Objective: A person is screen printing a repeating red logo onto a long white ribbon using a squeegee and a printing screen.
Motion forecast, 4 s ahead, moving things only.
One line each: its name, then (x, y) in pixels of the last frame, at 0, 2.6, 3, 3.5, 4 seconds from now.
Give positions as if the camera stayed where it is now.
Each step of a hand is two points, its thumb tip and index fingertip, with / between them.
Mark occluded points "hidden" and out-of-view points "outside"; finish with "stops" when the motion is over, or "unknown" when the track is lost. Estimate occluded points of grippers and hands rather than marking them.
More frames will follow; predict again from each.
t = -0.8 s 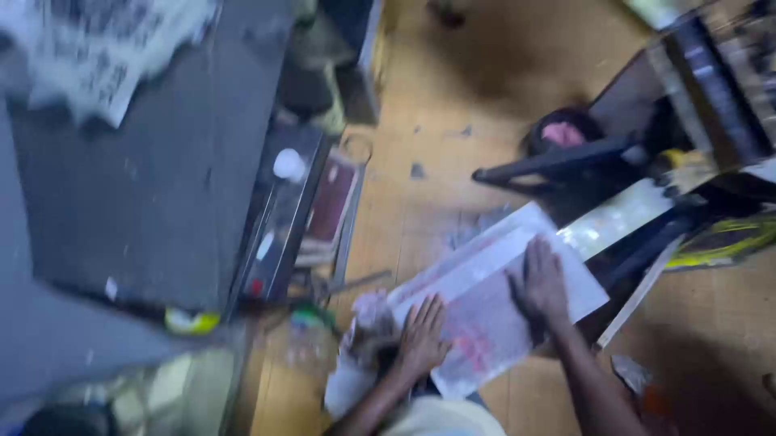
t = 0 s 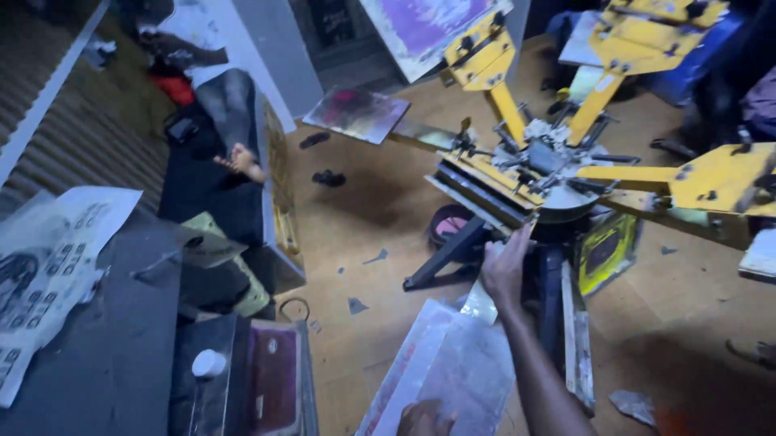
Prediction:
wooden-framed printing screen with red ink: hidden (465, 413) (438, 404) (448, 393) (455, 400)
small black squeegee: hidden (518, 302) (518, 302) (454, 347) (411, 327)
yellow rotating press carousel: (548, 155) (506, 200) (533, 166) stops
left hand: (455, 413)/(441, 399) outside outside outside outside
right hand: (490, 243)/(521, 225) outside (512, 373)/(519, 385) (493, 339)/(489, 330) (446, 317)/(444, 298)

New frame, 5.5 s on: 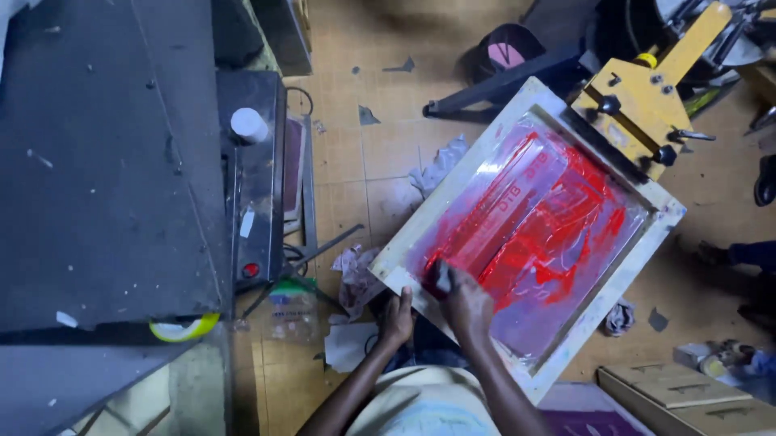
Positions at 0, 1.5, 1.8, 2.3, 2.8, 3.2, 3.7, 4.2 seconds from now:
small black squeegee: (439, 277) (432, 287) (474, 276) (586, 171) (613, 157) stops
left hand: (412, 294)/(408, 304) (408, 287)/(412, 306) (406, 294)/(411, 320) (397, 285)/(401, 305) (401, 293)/(416, 293) (400, 286)/(406, 283) (405, 287)/(405, 286) (407, 289)/(411, 287)
right hand: (447, 301)/(448, 271) (436, 305)/(439, 282) (483, 286)/(499, 277) (600, 175)/(606, 166) (573, 278)/(572, 268) (504, 337)/(503, 331) (498, 348)/(496, 341) (480, 347)/(479, 341)

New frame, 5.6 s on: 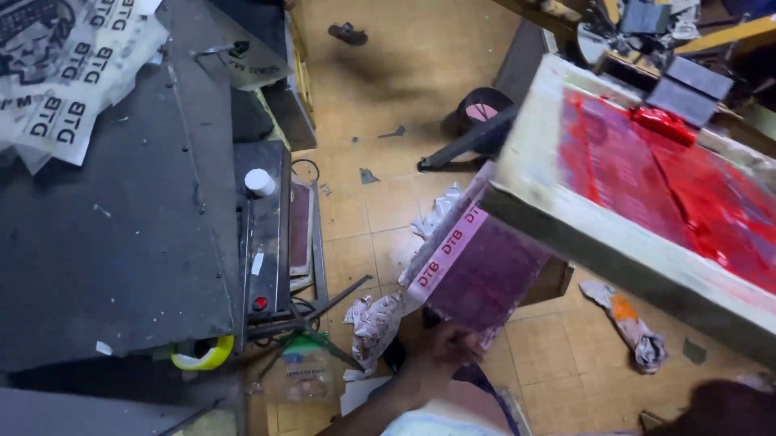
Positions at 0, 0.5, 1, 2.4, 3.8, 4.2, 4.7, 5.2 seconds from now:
long white ribbon: (449, 248) (462, 239) (462, 236) (447, 230) (406, 279) (407, 287) stops
left hand: (476, 340)/(477, 339) (455, 314)/(453, 317) (438, 299)/(422, 302) (453, 263)/(450, 265) (285, 431)/(281, 432) outside outside outside

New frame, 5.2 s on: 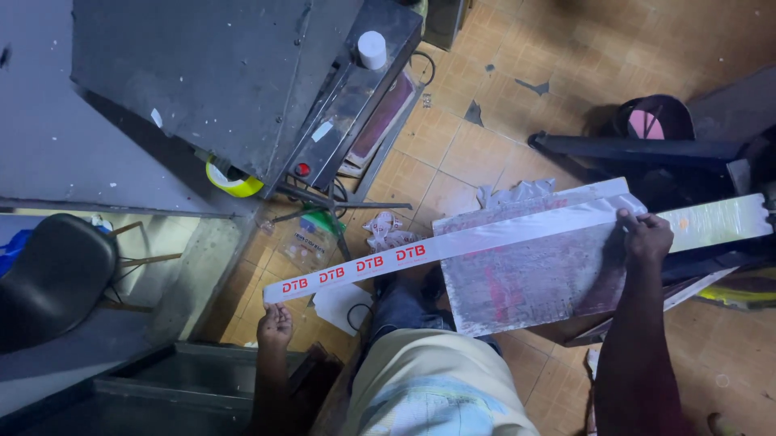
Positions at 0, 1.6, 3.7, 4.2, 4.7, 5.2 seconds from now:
wooden-framed printing screen with red ink: hidden hidden hidden outside (590, 288) (561, 270)
small black squeegee: hidden hidden outside outside outside (689, 237)
long white ribbon: (451, 243) (463, 239) (370, 255) stops
left hand: (269, 296)/(267, 294) (301, 304)/(291, 302) outside (503, 431)/(521, 415) (425, 288)/(430, 278) (419, 254)/(418, 266)

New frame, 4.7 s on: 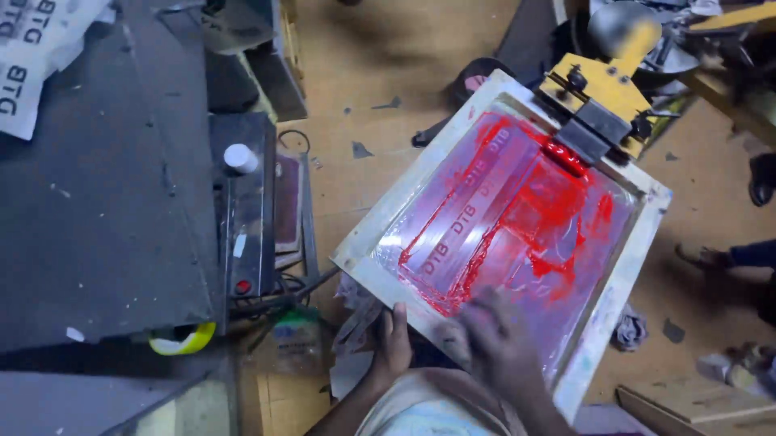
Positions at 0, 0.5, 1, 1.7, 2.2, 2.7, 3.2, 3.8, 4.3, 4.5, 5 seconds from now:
wooden-framed printing screen with red ink: (509, 230) (489, 229) (496, 230) (504, 241) (509, 243) (514, 235) (513, 236) (513, 236) (514, 242) (515, 243) (512, 237)
small black squeegee: (583, 138) (545, 152) (473, 242) (516, 166) (535, 195) (512, 160) (456, 246) (453, 276) (538, 160) (523, 158) (454, 256)
left hand: (402, 314)/(401, 304) (383, 291)/(390, 301) (392, 299)/(394, 306) (417, 314)/(425, 329) (425, 321)/(430, 331) (425, 322)/(428, 329) (419, 322)/(420, 333) (424, 326)/(425, 338) (413, 333)/(419, 345) (406, 332)/(417, 345) (405, 322)/(414, 336)
right hand: (448, 349)/(463, 312) (558, 149)/(571, 141) (489, 260)/(489, 234) (517, 173)/(530, 163) (553, 203)/(553, 191) (529, 173)/(523, 153) (474, 268)/(473, 242) (480, 294)/(483, 278) (548, 177)/(558, 158) (539, 171)/(543, 149) (472, 273)/(474, 252)

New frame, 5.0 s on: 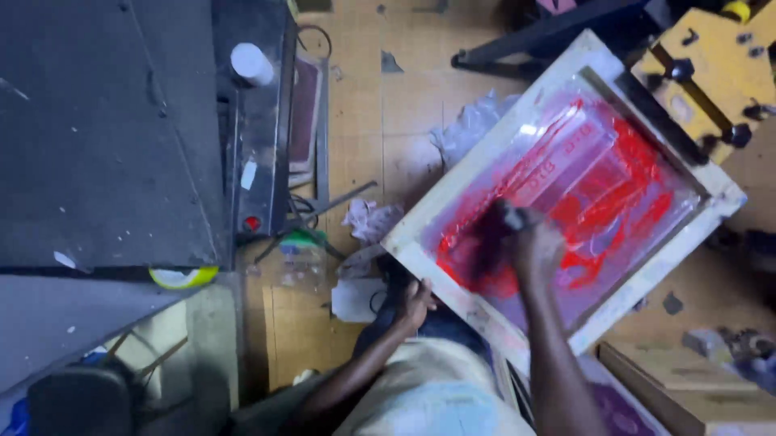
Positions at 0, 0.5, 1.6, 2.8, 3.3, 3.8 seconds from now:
wooden-framed printing screen with red ink: (564, 203) (561, 207) (558, 213) (560, 220) stops
small black squeegee: (501, 224) (520, 246) (693, 132) stops
left hand: (423, 276)/(430, 289) (421, 272)/(427, 282) (410, 260)/(421, 264) (413, 263)/(426, 266) (417, 262)/(424, 266) (417, 262)/(431, 268)
right hand: (512, 240)/(519, 217) (533, 263)/(534, 236) (511, 324)/(506, 317) (486, 318)/(485, 308) (482, 318)/(480, 309) (481, 319)/(480, 314)

